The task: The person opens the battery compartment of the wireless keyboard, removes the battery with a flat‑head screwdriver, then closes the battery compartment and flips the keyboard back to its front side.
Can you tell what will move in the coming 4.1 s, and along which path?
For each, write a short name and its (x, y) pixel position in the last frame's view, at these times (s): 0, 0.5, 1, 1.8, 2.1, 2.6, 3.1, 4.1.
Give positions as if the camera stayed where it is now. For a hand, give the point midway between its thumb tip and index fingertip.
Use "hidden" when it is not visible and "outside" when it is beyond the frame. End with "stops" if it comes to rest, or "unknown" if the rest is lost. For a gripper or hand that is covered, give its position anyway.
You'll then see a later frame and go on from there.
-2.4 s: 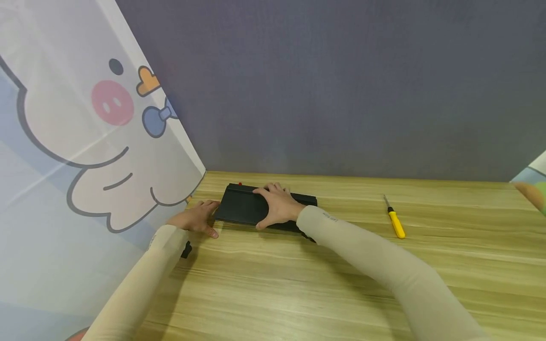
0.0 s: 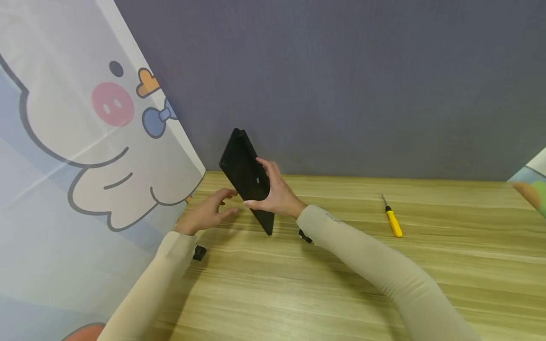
black wireless keyboard: (251, 182) (260, 179) (268, 178) (279, 178) (283, 180) (289, 185) (285, 193) (272, 209)
left hand: (233, 204) (245, 201) (257, 202) (269, 207) (271, 207) (269, 208) (256, 211) (236, 213)
right hand: (249, 182) (260, 180) (268, 178) (282, 149) (286, 150) (302, 160) (312, 177) (306, 212)

